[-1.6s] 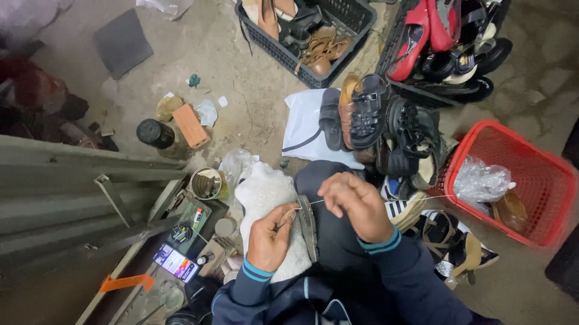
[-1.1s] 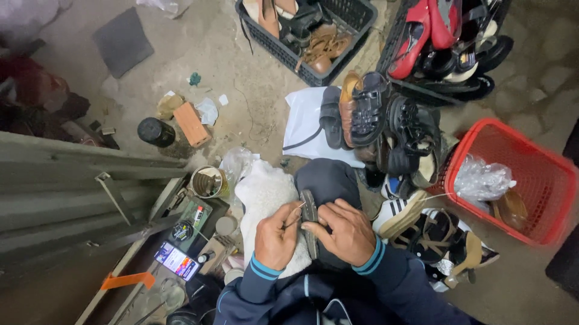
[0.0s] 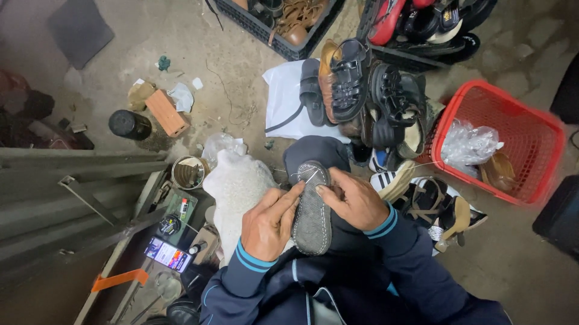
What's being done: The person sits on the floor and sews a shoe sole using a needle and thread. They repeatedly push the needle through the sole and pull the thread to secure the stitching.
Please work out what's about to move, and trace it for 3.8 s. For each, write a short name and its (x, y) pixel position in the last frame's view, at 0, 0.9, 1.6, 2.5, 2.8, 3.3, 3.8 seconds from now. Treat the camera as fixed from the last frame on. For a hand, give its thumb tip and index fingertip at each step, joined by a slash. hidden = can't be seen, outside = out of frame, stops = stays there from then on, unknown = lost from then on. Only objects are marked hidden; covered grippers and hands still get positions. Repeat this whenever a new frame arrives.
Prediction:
grey stitched shoe sole: (311, 209) (292, 218) (286, 217) (285, 219) (285, 218) (292, 215) (290, 212)
sewing awl needle: (307, 181) (270, 186) (265, 182) (262, 184) (264, 184) (267, 184) (261, 193)
white thread: (308, 172) (308, 172) (292, 176) (271, 178) (273, 179) (280, 177) (292, 182)
left hand: (293, 200)/(302, 186) (249, 205)/(264, 194) (250, 199)/(261, 188) (255, 194)/(255, 197) (257, 191)/(255, 197) (273, 188)/(261, 195) (259, 203)/(234, 221)
right hand: (320, 187)/(335, 197) (281, 201)/(292, 196) (311, 164)/(312, 154) (279, 184)/(272, 169) (281, 185)/(272, 175) (287, 186)/(272, 165) (311, 187)/(300, 185)

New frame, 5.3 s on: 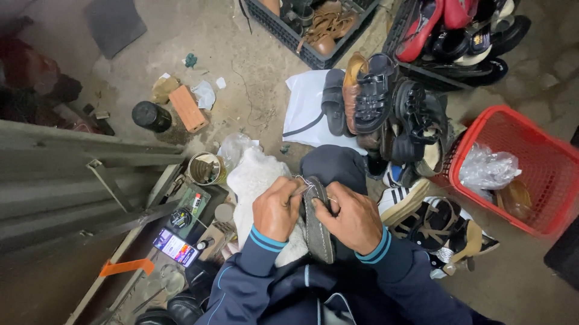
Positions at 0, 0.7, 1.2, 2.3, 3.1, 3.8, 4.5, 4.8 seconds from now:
grey stitched shoe sole: (317, 221) (316, 220) (316, 220) (310, 223) (345, 218) (345, 218) (294, 201) (299, 204)
sewing awl needle: (291, 199) (288, 206) (285, 210) (284, 221) (333, 183) (339, 180) (281, 190) (290, 184)
white thread: (306, 183) (335, 178) (328, 180) (298, 209) (334, 173) stops
left hand: (301, 191)/(302, 191) (294, 206)/(296, 204) (291, 208)/(295, 208) (290, 217)/(302, 211) (315, 207)/(325, 188) (324, 198)/(336, 185) (264, 202)/(278, 193) (275, 192)/(288, 186)
right hand: (317, 201)/(333, 209) (376, 166)/(386, 152) (354, 171)/(356, 175) (302, 227)/(314, 197) (345, 196)/(351, 202) (344, 196)/(345, 191) (294, 212)/(298, 189) (292, 209)/(301, 187)

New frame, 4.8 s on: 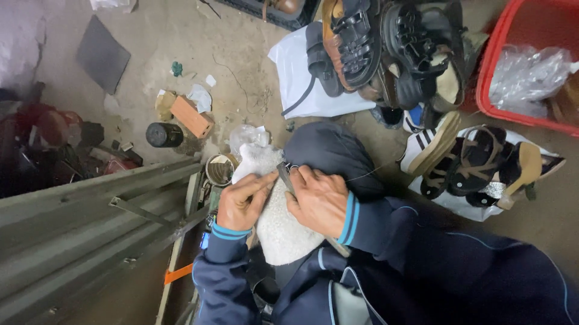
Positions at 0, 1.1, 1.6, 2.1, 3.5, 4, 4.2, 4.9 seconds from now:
grey stitched shoe sole: (295, 190) (310, 213) (303, 209) (304, 209) (320, 206) (323, 206) (322, 211) (320, 214)
sewing awl needle: (280, 172) hidden hidden (267, 190) (272, 188) stops
white thread: (369, 172) (281, 166) (284, 167) (279, 167) (283, 169) (285, 164) (285, 166) (286, 170)
left hand: (268, 185)/(277, 175) (272, 179)/(271, 184) (273, 179)/(265, 194) (262, 196)/(249, 215) (276, 195)/(266, 189) (285, 183)/(269, 167) (286, 184)/(288, 181) (284, 181)/(279, 171)
right hand: (288, 197)/(293, 171) (290, 168)/(283, 164) (294, 166)/(269, 151) (295, 174)/(282, 167) (303, 183)/(296, 150) (308, 181)/(303, 148) (302, 186)/(300, 154) (310, 195)/(298, 162)

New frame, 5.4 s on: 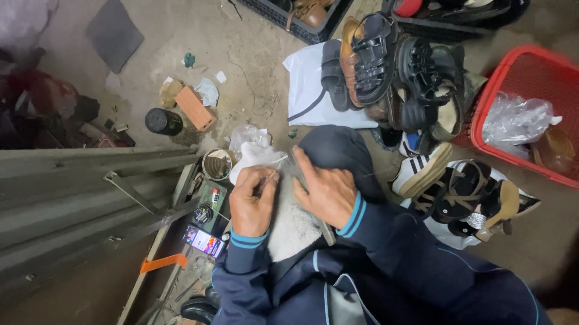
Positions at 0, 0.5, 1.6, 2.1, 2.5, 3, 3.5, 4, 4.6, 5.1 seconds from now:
grey stitched shoe sole: (312, 206) (305, 199) (307, 198) (306, 198) (308, 199) (307, 200) (351, 211) (352, 210) (350, 210) (330, 195)
sewing awl needle: (268, 179) (264, 185) (278, 178) (276, 179) (275, 185) (275, 192) (275, 200) (315, 177) (315, 176) (311, 171)
white thread: (280, 162) (331, 145) (294, 165) (283, 163) (286, 165) (285, 171) (317, 169) stops
left hand: (275, 175)/(274, 177) (271, 181)/(270, 179) (286, 170)/(288, 170) (284, 173)/(284, 166) (288, 178)/(286, 185) (282, 184)/(279, 189) (280, 209)/(272, 186) (303, 197)/(311, 179) (299, 195)/(310, 180) (292, 186)/(311, 178)
right hand: (297, 185)/(297, 150) (394, 133)/(392, 123) (300, 183)/(296, 156) (295, 190)/(295, 159) (295, 191)/(300, 162) (302, 198)/(302, 167) (343, 189)/(341, 167) (335, 187)/(336, 172) (333, 187)/(335, 169) (322, 195)/(329, 172)

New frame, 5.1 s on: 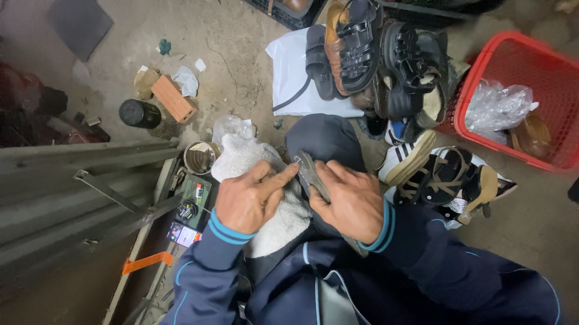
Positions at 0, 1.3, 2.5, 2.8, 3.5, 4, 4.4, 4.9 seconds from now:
grey stitched shoe sole: (318, 187) (304, 221) (300, 209) (300, 204) (294, 210) (301, 215) stops
sewing awl needle: (299, 163) (285, 171) (286, 172) (278, 176) (262, 186) (269, 182) (247, 198) (262, 204)
white thread: (299, 160) (291, 177) (293, 175) (295, 175) (285, 164) (317, 164) (306, 184) (282, 171)
left hand: (279, 180)/(298, 170) (272, 179)/(272, 179) (276, 180)/(273, 184) (281, 181)/(273, 187) (254, 198)/(230, 216) (266, 194)/(248, 211) (255, 198)/(240, 218) (275, 194)/(272, 206)
right hand: (310, 188)/(317, 164) (301, 179)/(305, 177) (303, 181)/(291, 164) (302, 180)/(284, 164) (299, 179)/(285, 156) (398, 178)/(413, 199) (380, 191)/(363, 213) (289, 207)/(290, 162)

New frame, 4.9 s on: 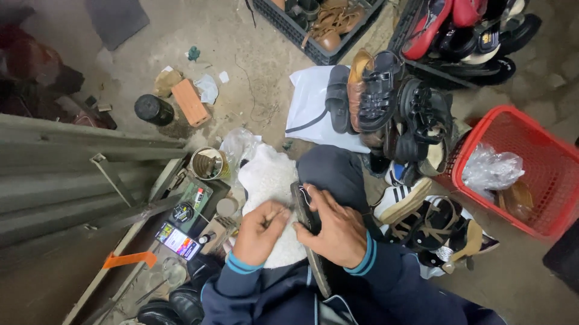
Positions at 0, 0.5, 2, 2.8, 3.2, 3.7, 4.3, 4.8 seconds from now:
grey stitched shoe sole: (309, 238) (323, 239) (313, 229) (311, 227) (313, 227) (315, 233) (336, 239) (348, 239)
sewing awl needle: (273, 219) (291, 205) (301, 210) (303, 211) (304, 211) (305, 213) (296, 198) (323, 198)
white thread: (303, 191) (293, 199) (315, 214) (297, 205) (298, 204) (312, 203) (344, 211) (354, 209)
left hand: (287, 213)/(282, 224) (285, 206)/(277, 209) (291, 214)/(285, 220) (293, 214)/(286, 219) (294, 212)/(286, 219) (297, 215)/(288, 218) (283, 224)/(288, 200) (299, 221)/(316, 200)
right hand: (298, 227)/(305, 185) (315, 221)/(317, 190) (320, 276)/(324, 220) (308, 253)/(316, 209) (308, 251)/(319, 211) (309, 248)/(316, 210) (341, 228)/(328, 203) (354, 226)/(334, 205)

